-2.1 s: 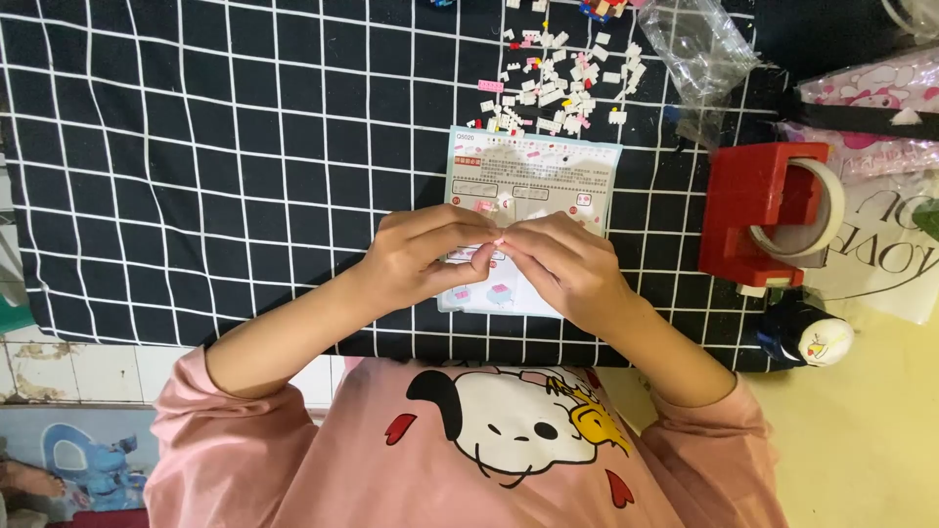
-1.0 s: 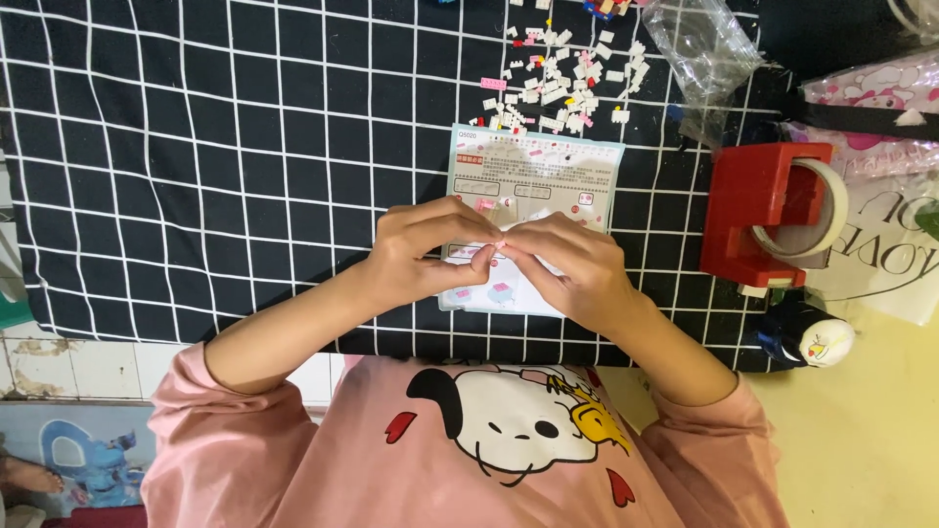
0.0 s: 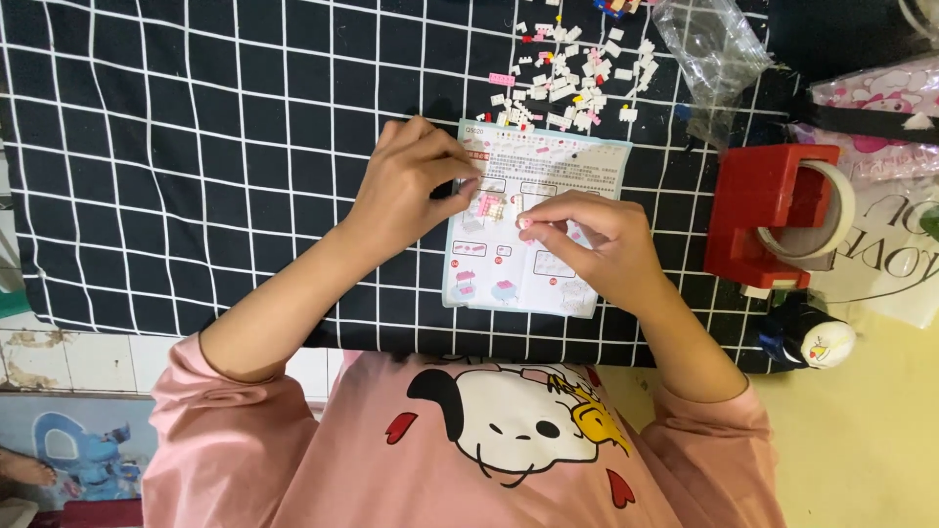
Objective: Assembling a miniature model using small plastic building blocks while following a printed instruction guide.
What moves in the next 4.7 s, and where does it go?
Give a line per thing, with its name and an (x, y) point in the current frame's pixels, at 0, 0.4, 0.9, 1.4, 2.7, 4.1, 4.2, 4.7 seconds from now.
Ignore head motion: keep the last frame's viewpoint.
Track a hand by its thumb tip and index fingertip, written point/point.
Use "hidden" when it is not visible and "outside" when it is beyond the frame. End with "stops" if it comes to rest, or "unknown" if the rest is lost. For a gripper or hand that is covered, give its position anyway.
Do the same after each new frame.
tiny white building brick: (524, 223) (514, 206) (515, 210) hidden (530, 197) (525, 197) (527, 198) (524, 222)
left hand: (476, 179)/(474, 177) (506, 217)/(507, 205) (507, 217)/(513, 215) (504, 213)/(510, 212) (461, 204)/(464, 169) (484, 229)/(487, 179) (485, 224)/(486, 196) (492, 221)/(499, 216)
right hand: (529, 229)/(522, 224) (527, 215)/(517, 208) (524, 215)/(512, 211) (511, 211)/(506, 204) (535, 200)/(529, 196) (531, 194)/(526, 192) (534, 195)/(530, 192) (533, 214)/(533, 224)

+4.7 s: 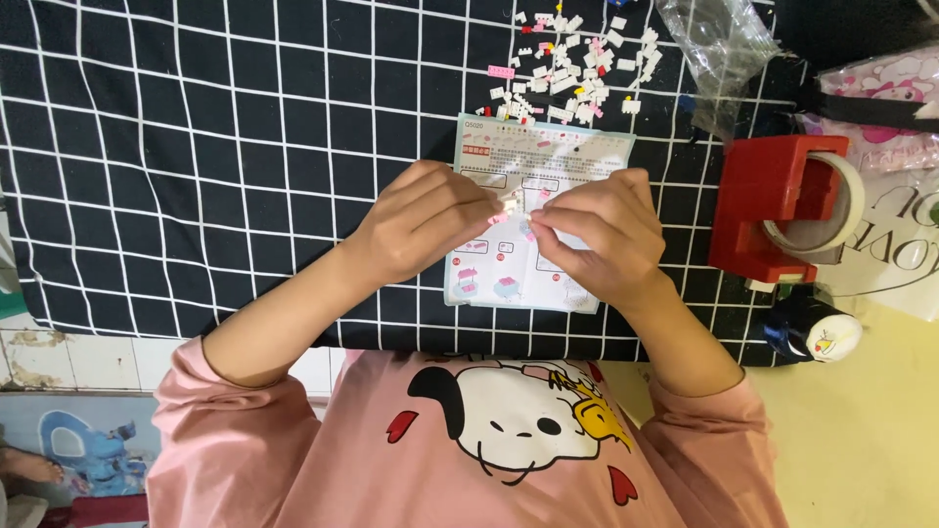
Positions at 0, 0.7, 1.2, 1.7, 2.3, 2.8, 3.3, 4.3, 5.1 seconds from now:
white and pink block model: (505, 208) (514, 235) (511, 213) (505, 219) (503, 210) (509, 205) (505, 193) (483, 176) (500, 186)
tiny white building brick: (528, 217) hidden hidden hidden hidden hidden hidden (545, 191) (530, 207)
left hand: (496, 217)/(503, 212) (510, 256)/(503, 238) (503, 224)/(505, 183) (508, 238)/(506, 199) (506, 225)/(508, 192) (506, 225)/(514, 192) (502, 215)/(504, 173) (468, 172)/(487, 155) (489, 204)/(497, 170)
right hand: (537, 209)/(537, 219) (531, 225)/(527, 238) (535, 218)/(530, 229) (523, 230)/(520, 234) (524, 224)/(525, 223) (528, 214)/(520, 220) (530, 214)/(540, 169) (552, 195)/(530, 170) (533, 218)/(532, 202)

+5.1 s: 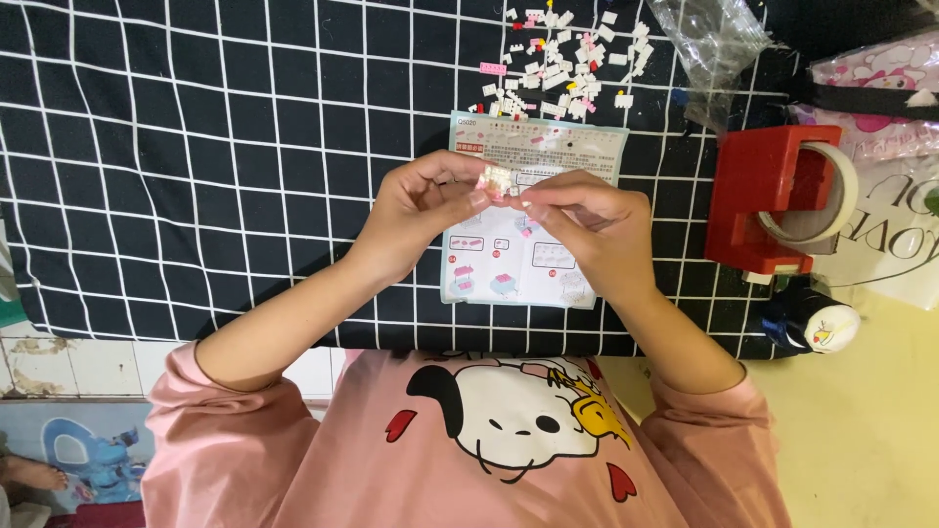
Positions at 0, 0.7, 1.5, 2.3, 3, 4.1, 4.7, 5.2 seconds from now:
white and pink block model: (494, 182) (506, 198) (502, 209) (499, 202) (501, 208) (489, 202) (486, 213) (498, 204)
left hand: (485, 200)/(491, 166) (501, 220)/(500, 187) (501, 230)/(495, 199) (502, 222)/(497, 187) (506, 235)/(497, 196) (498, 216)/(498, 186) (492, 222)/(493, 198) (498, 225)/(497, 188)
right hand: (529, 213)/(527, 196) (519, 213)/(532, 177) (515, 222)/(539, 194) (516, 214)/(551, 197) (517, 209)/(560, 192) (504, 213)/(552, 192) (506, 212)/(548, 206) (519, 209)/(564, 190)

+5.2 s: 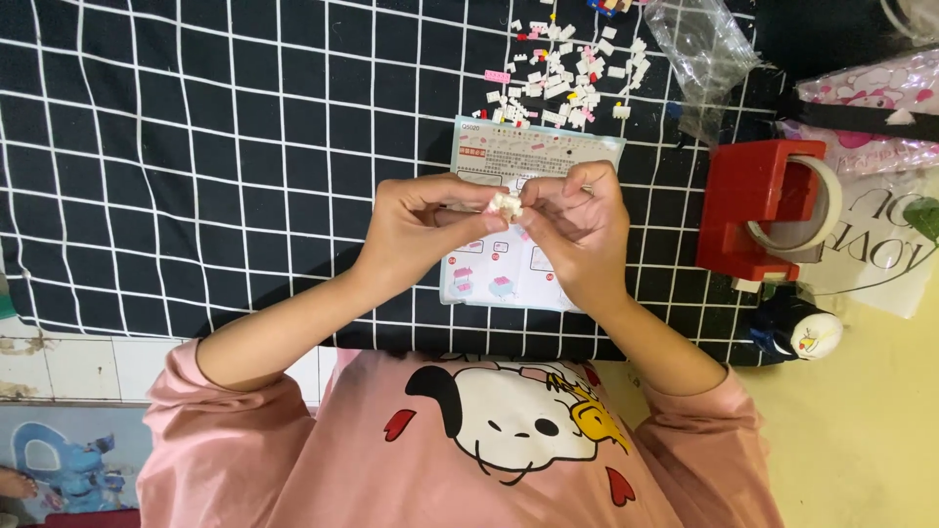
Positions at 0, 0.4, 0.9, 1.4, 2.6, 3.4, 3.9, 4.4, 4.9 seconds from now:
white and pink block model: (503, 207) (501, 205) (504, 218) (503, 200) (499, 205) (491, 189) (484, 174) (496, 201) (495, 205)
left hand: (503, 227)/(503, 190) (498, 220)/(495, 188) (508, 244)/(503, 205) (508, 219)/(500, 187) (506, 223)/(500, 193) (499, 202)/(498, 178) (484, 186)/(487, 159) (497, 226)/(496, 190) (498, 232)/(496, 196)
right hand: (522, 212)/(567, 195) (515, 223)/(568, 198) (517, 223)/(569, 202) (515, 213)/(555, 193) (516, 220)/(554, 174) (507, 204)/(504, 195) (501, 205)/(500, 207) (513, 207)/(515, 201) (514, 212)/(516, 209)

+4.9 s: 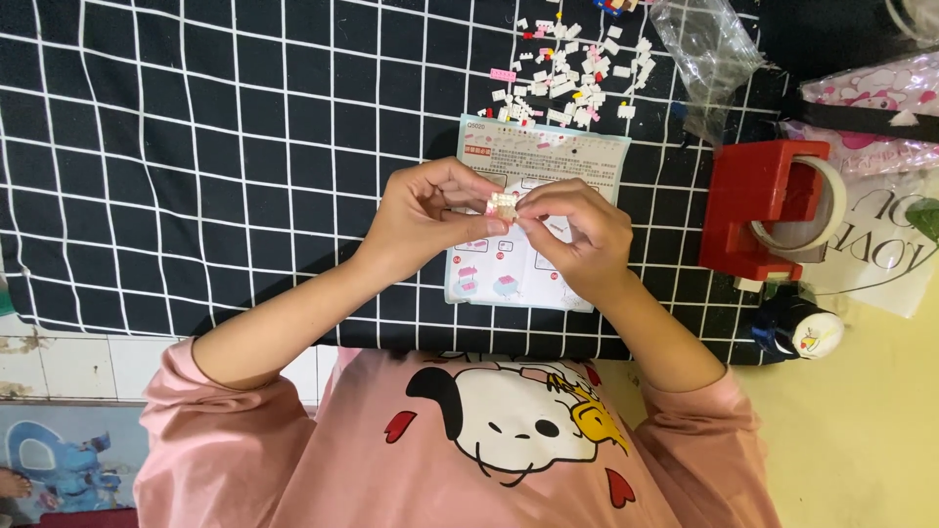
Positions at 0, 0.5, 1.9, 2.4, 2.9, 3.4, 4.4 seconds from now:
white and pink block model: (502, 205) (476, 166) (495, 194) (497, 205) (495, 209) (502, 207) (471, 166)
left hand: (505, 232)/(502, 196) (486, 179)/(480, 153) (502, 212)/(509, 175) (499, 218)/(509, 187) (501, 219)/(512, 193) (510, 224)/(518, 189) (482, 188)/(488, 142)
right hand: (520, 212)/(522, 209) (537, 173)/(536, 171) (517, 198)/(512, 192) (520, 201)/(515, 198) (518, 203)/(514, 202) (524, 208)/(522, 205) (588, 158)/(581, 147)

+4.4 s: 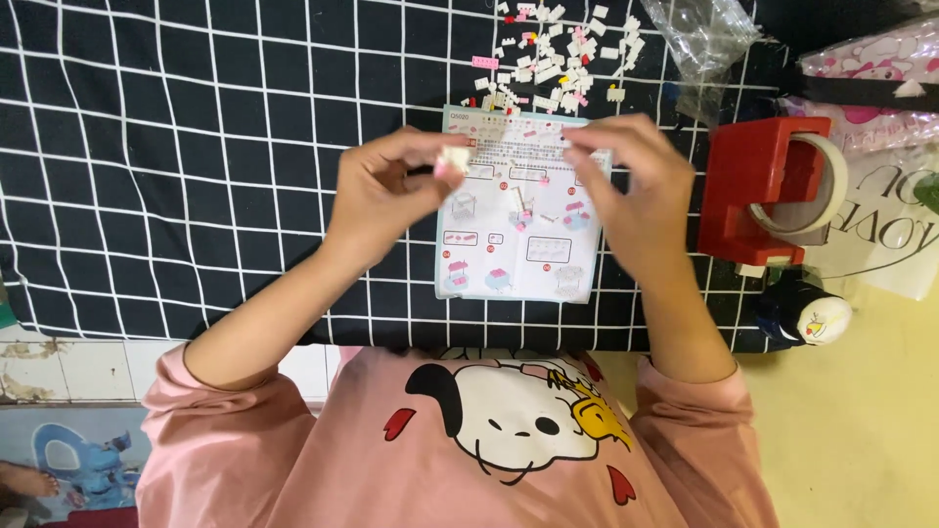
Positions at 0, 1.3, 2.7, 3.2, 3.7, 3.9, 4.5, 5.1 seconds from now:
white and pink block model: (452, 161) (482, 201) (484, 221) (484, 222) (482, 226) (485, 211) (486, 205) (488, 204)
left hand: (465, 183)/(467, 136) (489, 225)/(489, 177) (487, 234)/(489, 203) (490, 234)/(492, 199) (485, 234)/(492, 208) (493, 229)/(494, 194) (491, 224)/(489, 185) (493, 227)/(490, 186)
right hand: (573, 148)/(565, 137) (505, 214)/(507, 201) (507, 222)/(532, 204) (505, 226)/(531, 210) (502, 220)/(535, 212) (502, 215)/(534, 204) (503, 213)/(531, 165) (503, 212)/(529, 166)

